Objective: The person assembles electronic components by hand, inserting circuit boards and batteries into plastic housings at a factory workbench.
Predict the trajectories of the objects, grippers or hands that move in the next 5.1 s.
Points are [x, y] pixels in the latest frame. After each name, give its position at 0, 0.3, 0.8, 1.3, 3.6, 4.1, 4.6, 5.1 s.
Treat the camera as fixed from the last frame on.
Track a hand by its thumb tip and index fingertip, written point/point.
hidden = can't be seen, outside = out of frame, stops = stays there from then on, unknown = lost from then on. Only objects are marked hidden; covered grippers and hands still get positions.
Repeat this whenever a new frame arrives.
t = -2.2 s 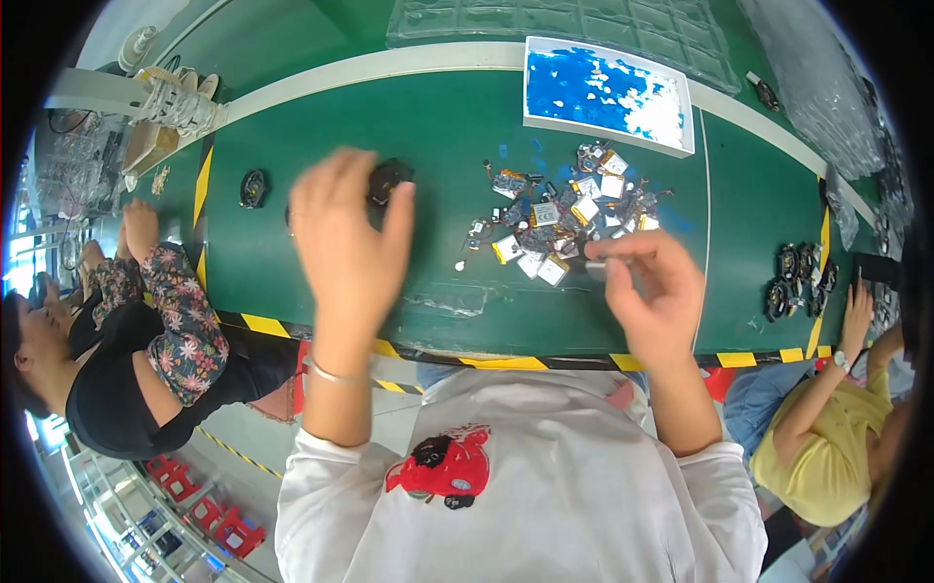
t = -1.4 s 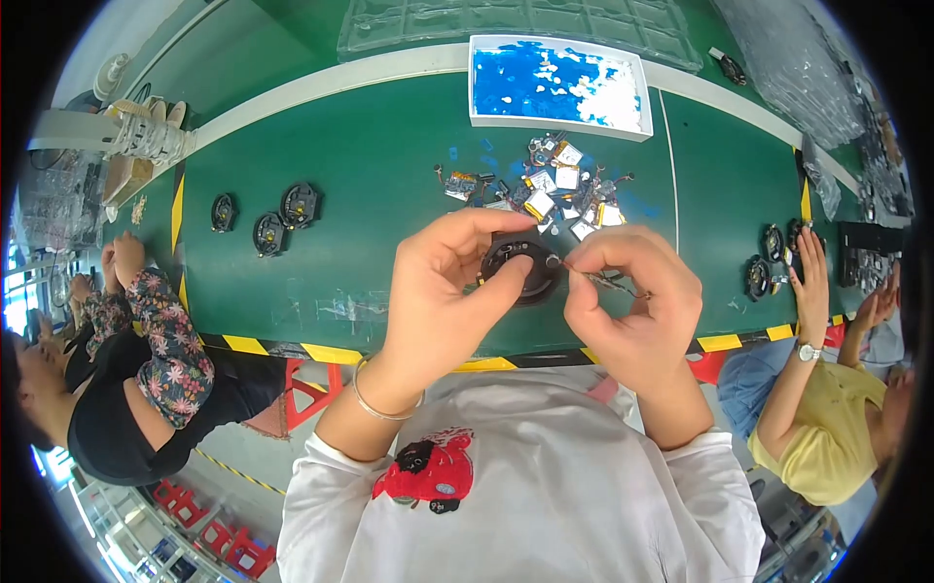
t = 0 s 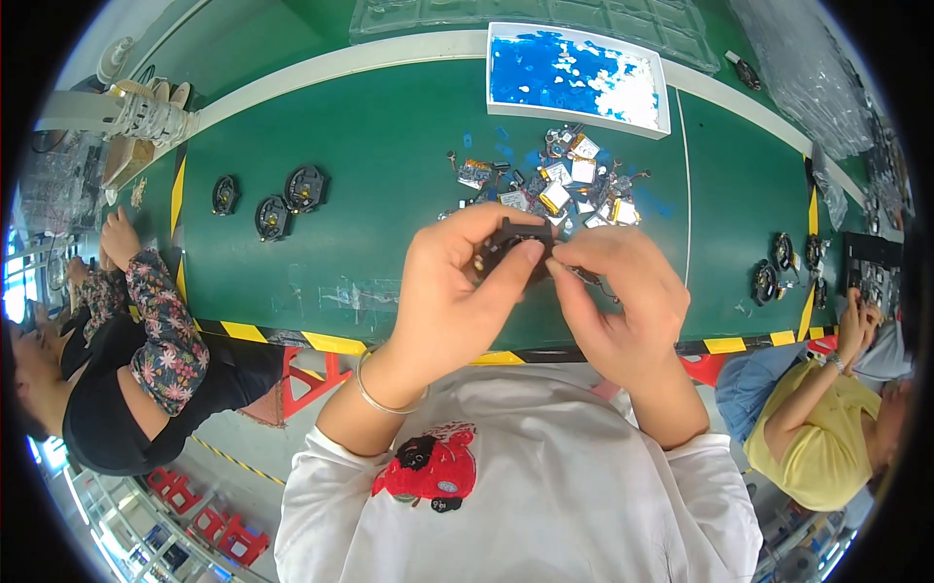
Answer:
round black plastic housing: [517, 248] [516, 247] [522, 277] [535, 302] [696, 291] [741, 265] stops
circuit board with silver battery: [587, 277] [572, 267] [572, 235] [564, 239] [723, 288] hidden hidden hidden
circuit board with silver battery: [466, 236] [466, 236] [466, 236] [466, 236] [464, 237] [476, 246] [525, 254] [517, 260]
left hand: [535, 249]/[543, 227] [526, 232]/[540, 227] [567, 253]/[565, 260] [570, 257]/[579, 257] [431, 245]/[448, 216] [454, 227]/[466, 238] [512, 283]/[520, 267] [506, 285]/[516, 276]
right hand: [565, 263]/[570, 252] [583, 261]/[574, 243] [598, 261]/[598, 240] [599, 266]/[599, 257] [732, 295]/[739, 286] [579, 247]/[564, 223] [535, 255]/[521, 236] [576, 229]/[572, 214]

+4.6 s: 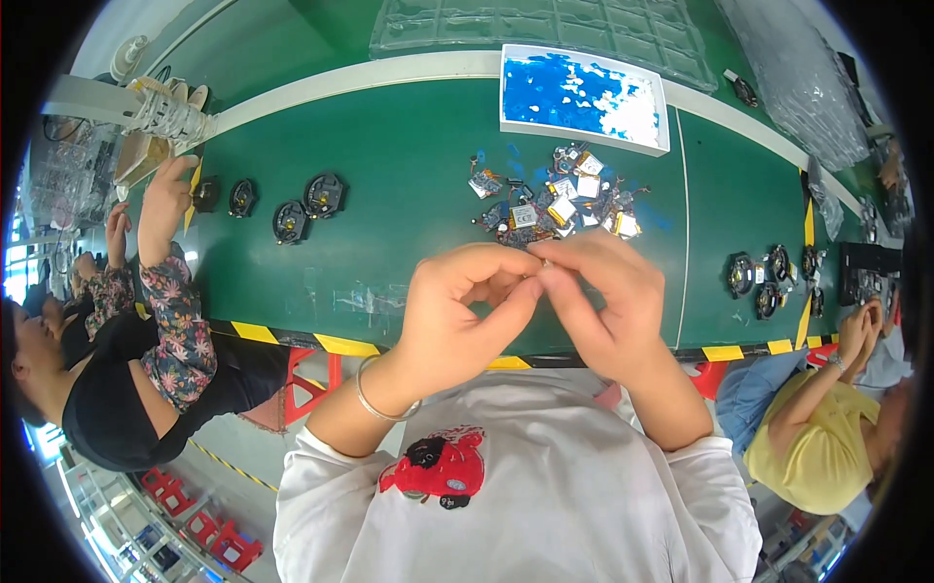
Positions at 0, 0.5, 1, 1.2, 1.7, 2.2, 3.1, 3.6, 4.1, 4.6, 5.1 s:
round black plastic housing: [324, 194] [324, 194] [324, 194] [331, 201] [548, 271] [550, 278] [543, 280] [538, 281] [543, 275] [554, 278] [552, 277]
circuit board with silver battery: [544, 265] [534, 270] [543, 258] [592, 256] [629, 265] [608, 308] [581, 294] [590, 252] [601, 249] [626, 276] [600, 287]
left hand: [532, 291]/[540, 277] [526, 293]/[535, 285] [484, 262]/[479, 224] [341, 202]/[303, 177] [557, 302]/[560, 238] [552, 277]/[566, 245] [542, 285]/[558, 255] [548, 272]/[559, 259] [556, 266]/[569, 253] [561, 276]/[581, 251] [555, 278]/[574, 248]
right hand: [554, 266]/[542, 249] [589, 243]/[586, 229] [569, 265]/[571, 243] [584, 262]/[591, 245] [614, 270]/[617, 255] [595, 296]/[599, 284] [579, 284]/[578, 270] [586, 270]/[589, 255] [601, 267]/[600, 241] [602, 281]/[607, 269] [593, 281]/[591, 270]

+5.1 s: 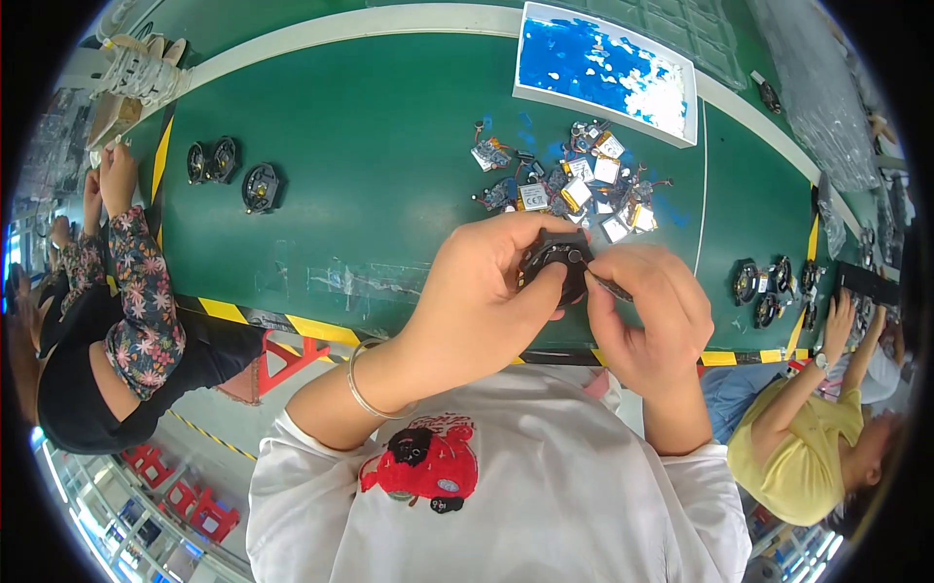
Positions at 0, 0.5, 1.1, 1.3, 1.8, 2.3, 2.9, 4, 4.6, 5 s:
round black plastic housing: [556, 268] [557, 267] [541, 268] [550, 270] [553, 268] [552, 271] [532, 301] [543, 288] [544, 286] [541, 280]
circuit board with silver battery: [614, 289] [606, 286] [605, 253] [621, 276] [614, 284] [613, 290] [588, 334] [609, 331] [576, 307] [584, 309]
left hand: [559, 270]/[584, 238] [549, 272]/[572, 243] [555, 258]/[567, 252] [559, 266]/[579, 245] [543, 270]/[567, 242] [542, 272]/[562, 245] [550, 291]/[564, 278] [533, 292]/[562, 276] [534, 295]/[559, 265] [543, 284]/[563, 265]
right hand: [602, 278]/[605, 267] [599, 274]/[598, 266] [590, 275]/[592, 251] [588, 278]/[598, 261] [591, 281]/[600, 266] [591, 297]/[601, 278] [593, 314]/[591, 305] [587, 325]/[590, 310] [575, 311]/[583, 280] [580, 302]/[586, 284]

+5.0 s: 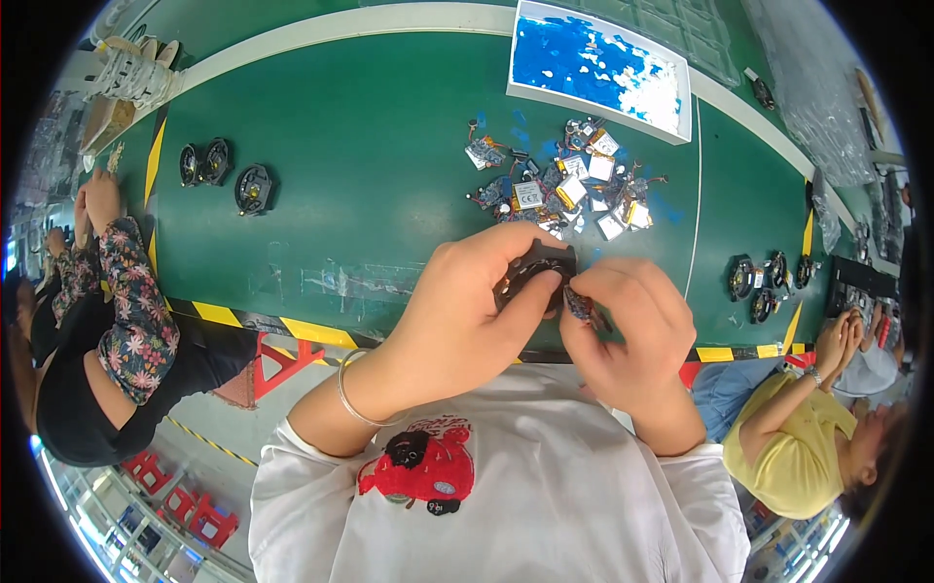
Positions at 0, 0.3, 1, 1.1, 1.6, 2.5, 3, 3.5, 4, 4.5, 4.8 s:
round black plastic housing: [537, 278] [530, 289] [531, 294] [527, 313] [530, 288] [516, 309] [511, 301] [551, 309] [558, 316] [525, 304] [552, 339]
circuit board with silver battery: [581, 306] [593, 312] [590, 292] [578, 275] [537, 245] [531, 261] [536, 260] [585, 278] [603, 279] [567, 281] [589, 319]
left hand: [539, 282]/[559, 262] [541, 287]/[558, 267] [539, 286]/[544, 272] [548, 300]/[548, 286] [552, 264]/[554, 251] [543, 286]/[542, 273] [546, 276]/[544, 274] [551, 301]/[576, 261] [559, 323]/[585, 276] [536, 287]/[542, 272] [568, 338]/[574, 325]
right hand: [577, 300]/[583, 281] [580, 308]/[584, 289] [583, 297]/[587, 274] [584, 288]/[582, 265] [582, 277]/[570, 254] [572, 309]/[574, 302] [605, 290]/[612, 272] [576, 311]/[592, 303] [582, 316]/[595, 306] [594, 322]/[587, 303] [577, 336]/[585, 319]

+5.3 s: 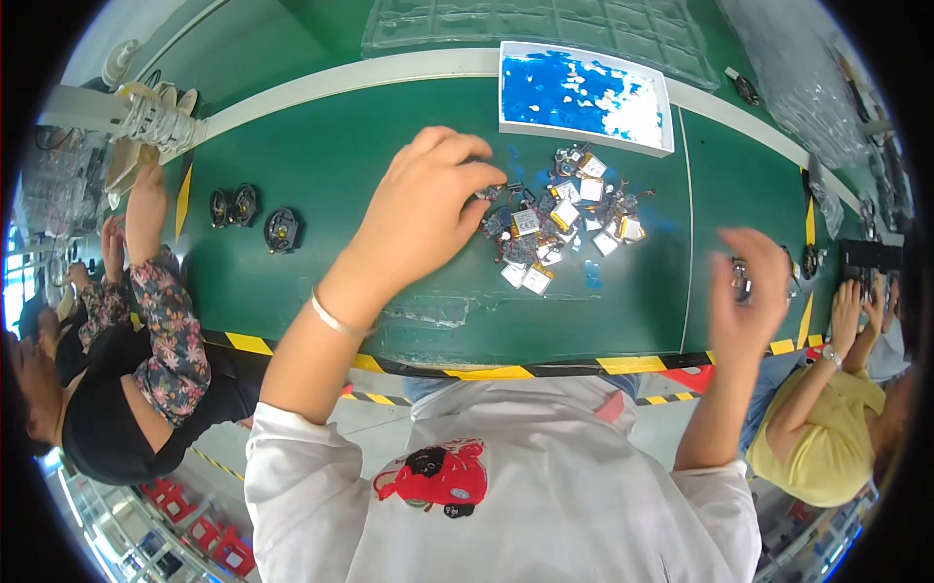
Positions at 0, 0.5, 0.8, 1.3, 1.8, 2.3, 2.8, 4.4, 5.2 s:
round black plastic housing: [282, 230] [282, 230] [282, 230] [295, 221] [353, 262] stops
round black plastic housing: [244, 204] [244, 204] [244, 204] [261, 197] [376, 213] [374, 201] stops
round black plastic housing: [220, 207] [220, 207] [220, 207] [270, 197] [337, 188] [368, 156] stops
round black plastic housing: hidden [208, 179] [208, 179] [200, 182] [293, 144] [310, 149] stops
circuit board with silver battery: [676, 311] [746, 296] stops
circuit board with silver battery: [487, 189] [441, 177] [471, 203] [452, 206] [452, 206] [452, 206] [400, 209] [404, 153] [404, 153]
tangled circuit boards with batteries: hidden hidden hidden hidden hidden hidden hidden [451, 279] [327, 226]
left hand: [477, 197]/[492, 175] [442, 158]/[439, 159] [465, 189]/[472, 178] [296, 194]/[248, 167] [400, 208]/[346, 131] [466, 269]/[483, 212] [408, 228]/[404, 190] [437, 295]/[427, 265] [437, 260]/[430, 214]
right hand: [719, 259]/[726, 238] [527, 257]/[527, 206] [532, 268]/[531, 227] [647, 220]/[641, 210] [628, 214]/[622, 204] [609, 222]/[605, 208] [608, 210]/[599, 192] [480, 300]/[474, 269] [609, 324]/[616, 282]

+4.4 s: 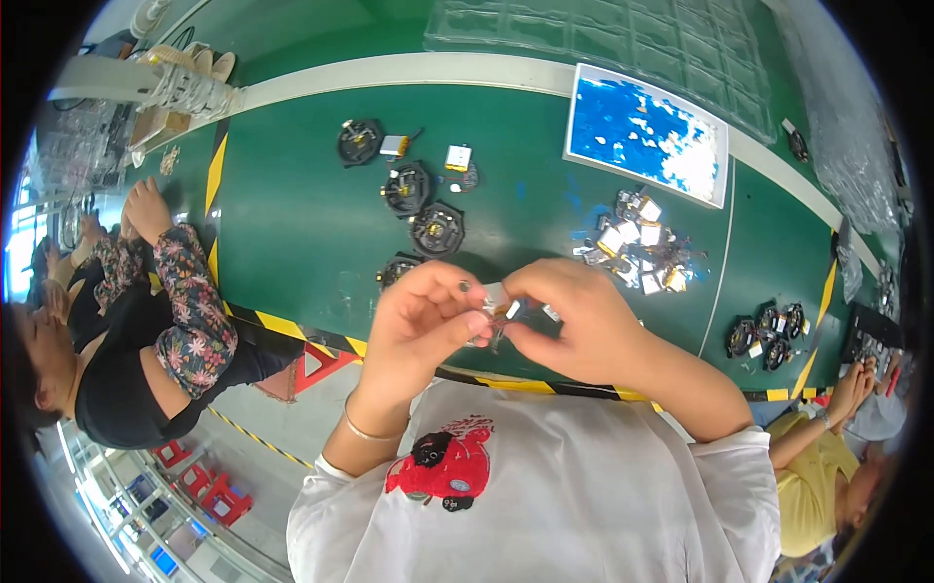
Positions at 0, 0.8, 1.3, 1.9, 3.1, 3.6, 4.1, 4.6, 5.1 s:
tangled circuit boards with batteries: [496, 306] [372, 229] stops
circuit board with silver battery: hidden [574, 288] [555, 283] [590, 353] [638, 334] [562, 312] [562, 312] hidden hidden
circuit board with silver battery: hidden hidden hidden hidden hidden [663, 271] [671, 275] [689, 274] [681, 283]
circuit board with silver battery: hidden hidden hidden hidden hidden hidden hidden [667, 277] [645, 268]
left hand: [479, 317]/[474, 287] [480, 277]/[481, 233] [535, 293]/[530, 283] [573, 345]/[573, 337] [592, 382]/[636, 347] [571, 409]/[615, 371] [603, 398]/[648, 364] [653, 286]/[667, 246] [646, 270]/[643, 262]
right hand: [517, 323]/[517, 294] [629, 356]/[643, 321] [631, 365]/[641, 356] [611, 352]/[614, 346] [665, 354]/[672, 343] [692, 261]/[689, 247] [692, 290]/[696, 270] [700, 285]/[708, 282] [700, 276]/[708, 275]

